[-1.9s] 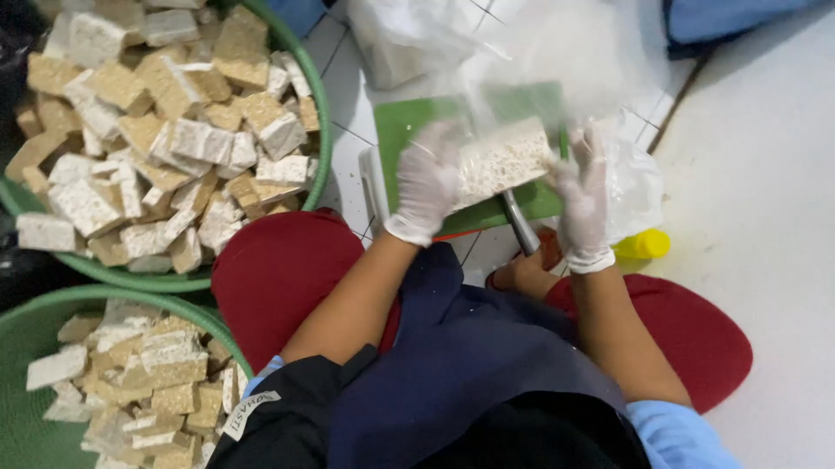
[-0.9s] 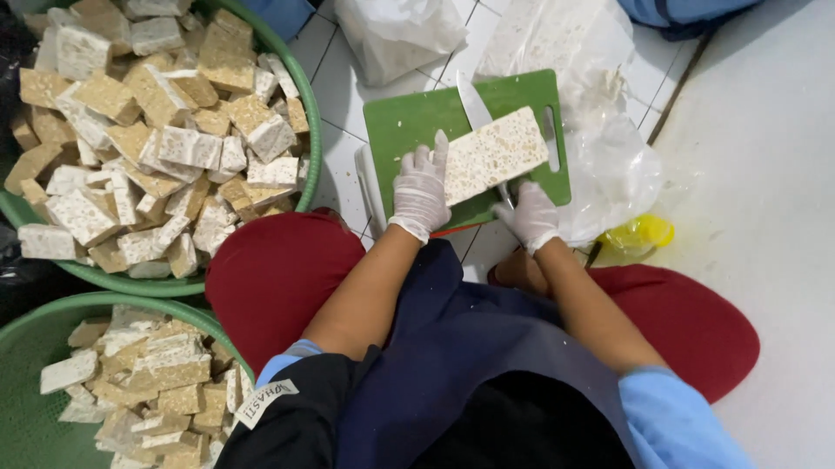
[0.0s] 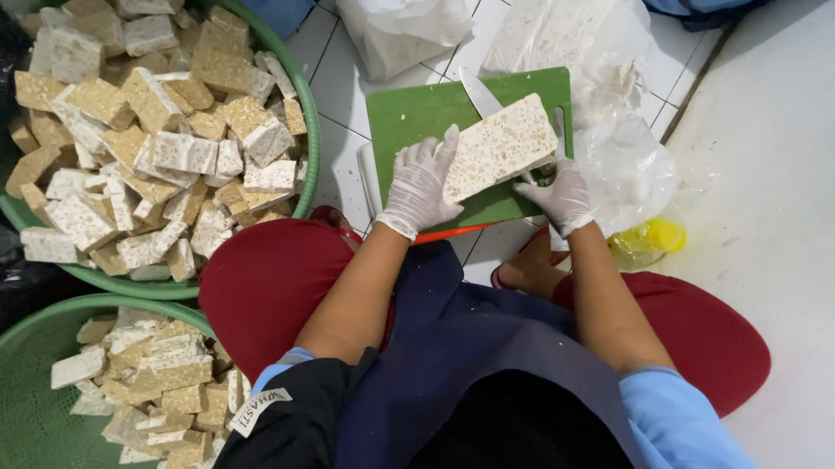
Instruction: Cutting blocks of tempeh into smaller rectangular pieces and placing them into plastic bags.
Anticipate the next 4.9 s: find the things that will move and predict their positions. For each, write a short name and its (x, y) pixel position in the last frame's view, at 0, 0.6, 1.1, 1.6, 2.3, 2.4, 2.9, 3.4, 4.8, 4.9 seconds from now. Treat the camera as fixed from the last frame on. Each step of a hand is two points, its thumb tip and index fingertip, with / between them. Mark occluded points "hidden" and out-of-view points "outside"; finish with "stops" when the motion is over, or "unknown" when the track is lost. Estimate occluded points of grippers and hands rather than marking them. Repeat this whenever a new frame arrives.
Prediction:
steel kitchen knife: (515, 156) (499, 161) (499, 161) (492, 163) (543, 129) (543, 122) (540, 122) (541, 126) (458, 193) (458, 193)
large white tempeh block: (496, 147) (479, 150) (449, 151) (452, 146) (443, 149) (444, 145) (444, 146) (447, 148) stops
left hand: (457, 209)/(453, 131) (447, 154)/(415, 150) (431, 167)/(390, 148) (437, 214)/(405, 144) (372, 139)/(341, 142) (372, 147)/(344, 151) (393, 145)/(378, 162) (396, 149)/(381, 165) (345, 148)/(365, 152) (342, 150)/(363, 153)
right hand: (509, 189)/(535, 172) (506, 130)/(535, 108) (479, 132)/(495, 118) (502, 186)/(511, 168) (502, 115)/(512, 111) (482, 113)/(492, 109) (492, 120)/(507, 118) (490, 122)/(504, 117) (474, 230)/(481, 222) (474, 231)/(480, 224)

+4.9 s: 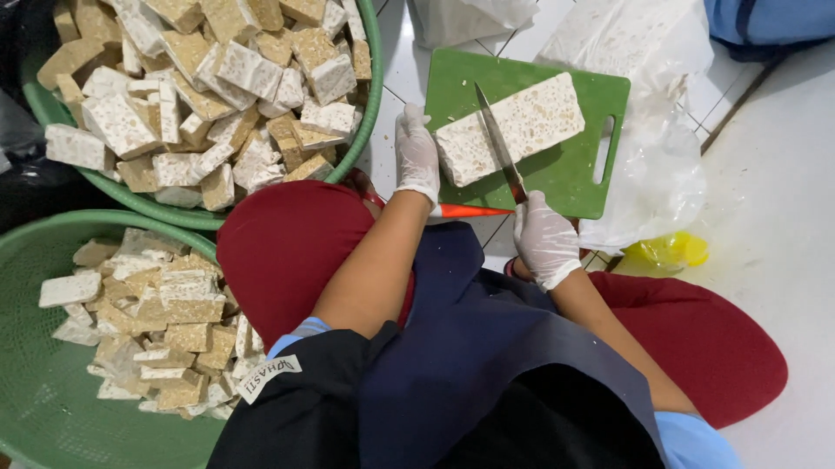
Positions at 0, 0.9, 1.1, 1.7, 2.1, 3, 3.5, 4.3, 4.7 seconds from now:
steel kitchen knife: (509, 172) (500, 165) (495, 165) (560, 149) (556, 154) (539, 144) (556, 144) (507, 175) (497, 176)
large white tempeh block: (510, 129) (514, 124) (514, 124) (513, 126) (517, 128) (513, 124) (526, 122) stops
cut tempeh piece: hidden hidden hidden hidden hidden hidden (460, 157) (466, 196) (466, 201)
left hand: (408, 104)/(423, 114) (484, 150)/(450, 122) (483, 148)/(448, 121) (493, 141)/(453, 114) (494, 135)/(453, 107) (487, 136)/(454, 115) (466, 139)/(442, 136) (446, 203)/(447, 176) (445, 214)/(448, 177)
right hand: (520, 211)/(527, 205) (514, 211)/(526, 198) (496, 202)/(506, 190) (561, 186)/(570, 190) (562, 190)/(570, 194) (538, 176)/(548, 180) (552, 180)/(561, 190) (519, 200)/(525, 197) (514, 205)/(521, 206)

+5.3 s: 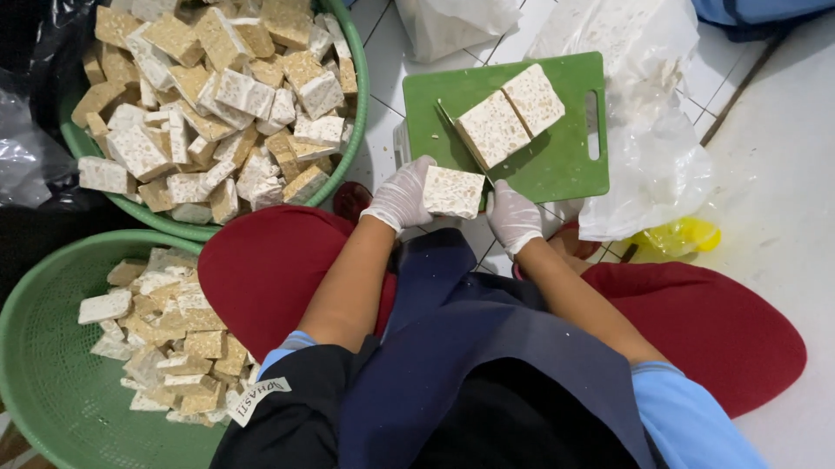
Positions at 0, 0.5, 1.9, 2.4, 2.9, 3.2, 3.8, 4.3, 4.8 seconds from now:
steel kitchen knife: (480, 169) (520, 157) (497, 148) (483, 160) (481, 160) (481, 162) (476, 159) (474, 160) (496, 152)
large white tempeh block: (511, 116) (558, 108) (567, 108) stops
cut tempeh piece: (453, 191) (457, 189) (459, 134) (460, 137) (460, 138) (461, 136) (461, 136) (445, 138) (439, 151)
left hand: (435, 207)/(434, 173) (438, 204)/(435, 170) (438, 112)/(424, 132) (461, 147)/(424, 127) (462, 150)/(432, 134) (462, 148)/(432, 131) (458, 147)/(427, 129) (454, 146)/(412, 109) (435, 121)/(385, 84)
right hand: (491, 196)/(498, 199) (520, 185)/(527, 190) (504, 178)/(509, 171) (496, 199)/(503, 199) (494, 198)/(500, 195) (494, 200)/(500, 200) (488, 198)/(498, 192) (479, 186)/(488, 187) (507, 190)/(510, 193)

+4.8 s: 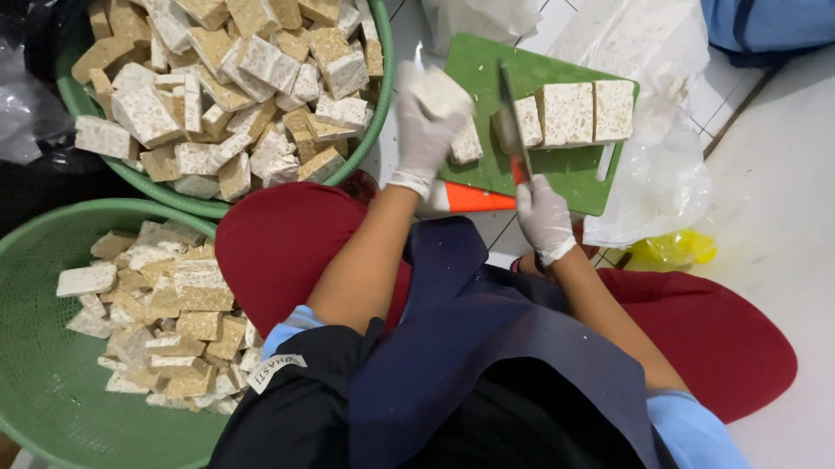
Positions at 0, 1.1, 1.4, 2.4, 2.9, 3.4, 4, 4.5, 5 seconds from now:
steel kitchen knife: (517, 150) (486, 172) (485, 171) (553, 164) (574, 158) (580, 152) (566, 157) (510, 173) (496, 169)
cut tempeh piece: (465, 143) (466, 151) (466, 150) (473, 138) (201, 182) hidden hidden hidden hidden
small tempeh piece: (442, 95) (488, 114) (488, 114) (488, 114) (488, 114) (488, 114) (469, 120) (479, 135) (482, 136)
left hand: (465, 112)/(416, 70) (468, 160)/(453, 141) (468, 160)/(454, 141) (499, 153)/(459, 116) (230, 193)/(161, 154) (307, 85)/(266, 112) (484, 158)/(482, 99) (494, 151)/(472, 120) (493, 152)/(471, 123)
right hand: (525, 188)/(526, 193) (501, 210)/(507, 212) (498, 207)/(505, 210) (549, 205)/(555, 201) (572, 196)/(576, 207) (577, 189)/(584, 193) (569, 191)/(571, 191) (525, 210)/(530, 209) (502, 201)/(511, 200)

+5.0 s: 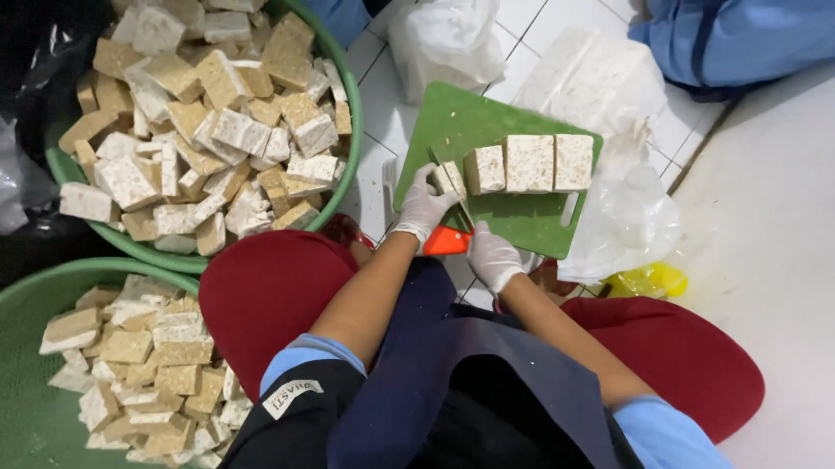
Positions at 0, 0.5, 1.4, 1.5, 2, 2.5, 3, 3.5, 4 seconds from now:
steel kitchen knife: (463, 211) (486, 214) (566, 205) (575, 201) (568, 193) (569, 186) (503, 210) (475, 221) (476, 220)
small tempeh piece: (449, 181) (450, 185) (420, 174) (338, 156) hidden hidden hidden hidden hidden
small tempeh piece: (488, 168) (488, 168) (488, 168) (488, 168) (488, 168) (488, 162) (449, 195) stops
left hand: (459, 196)/(438, 169) (465, 189)/(433, 165) (402, 170)/(401, 171) (325, 180)/(324, 169) (167, 265)/(86, 264) (490, 191)/(491, 134) (458, 224)/(435, 173) (458, 215)/(433, 187) (457, 214)/(439, 188)
right hand: (470, 242)/(479, 240) (494, 252)/(500, 248) (560, 247)/(566, 237) (565, 245)/(572, 236) (564, 232)/(568, 229) (560, 228)/(572, 218) (510, 246)/(516, 239) (493, 255)/(501, 253) (492, 256)/(503, 252)

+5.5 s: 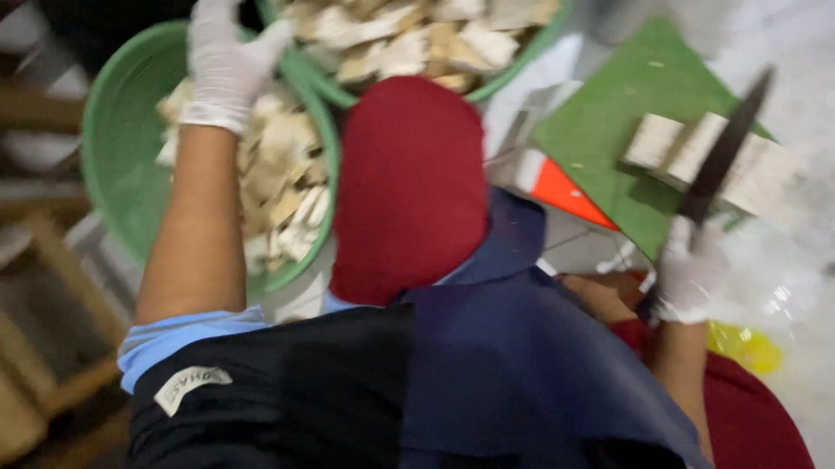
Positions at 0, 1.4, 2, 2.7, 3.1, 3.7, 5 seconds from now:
steel kitchen knife: (707, 182) (629, 169) (627, 176) outside (806, 221) (733, 211) (656, 202)
small tempeh piece: (652, 142) (610, 146) (618, 145) hidden hidden hidden hidden
thick tempeh chunk: hidden hidden hidden hidden (740, 168) (660, 174) (656, 181)
left hand: (297, 36)/(260, 3) (605, 178)/(620, 116) (612, 182)/(629, 84) (302, 133)/(253, 85) (786, 177)/(786, 111) (659, 169)/(620, 146) (648, 180)/(622, 175)
right hand: (686, 219)/(695, 227) (620, 211)/(628, 215) (616, 211)/(621, 218) (802, 260)/(793, 268) (774, 245)/(767, 255) (705, 236)/(707, 242) (634, 233)/(639, 237)

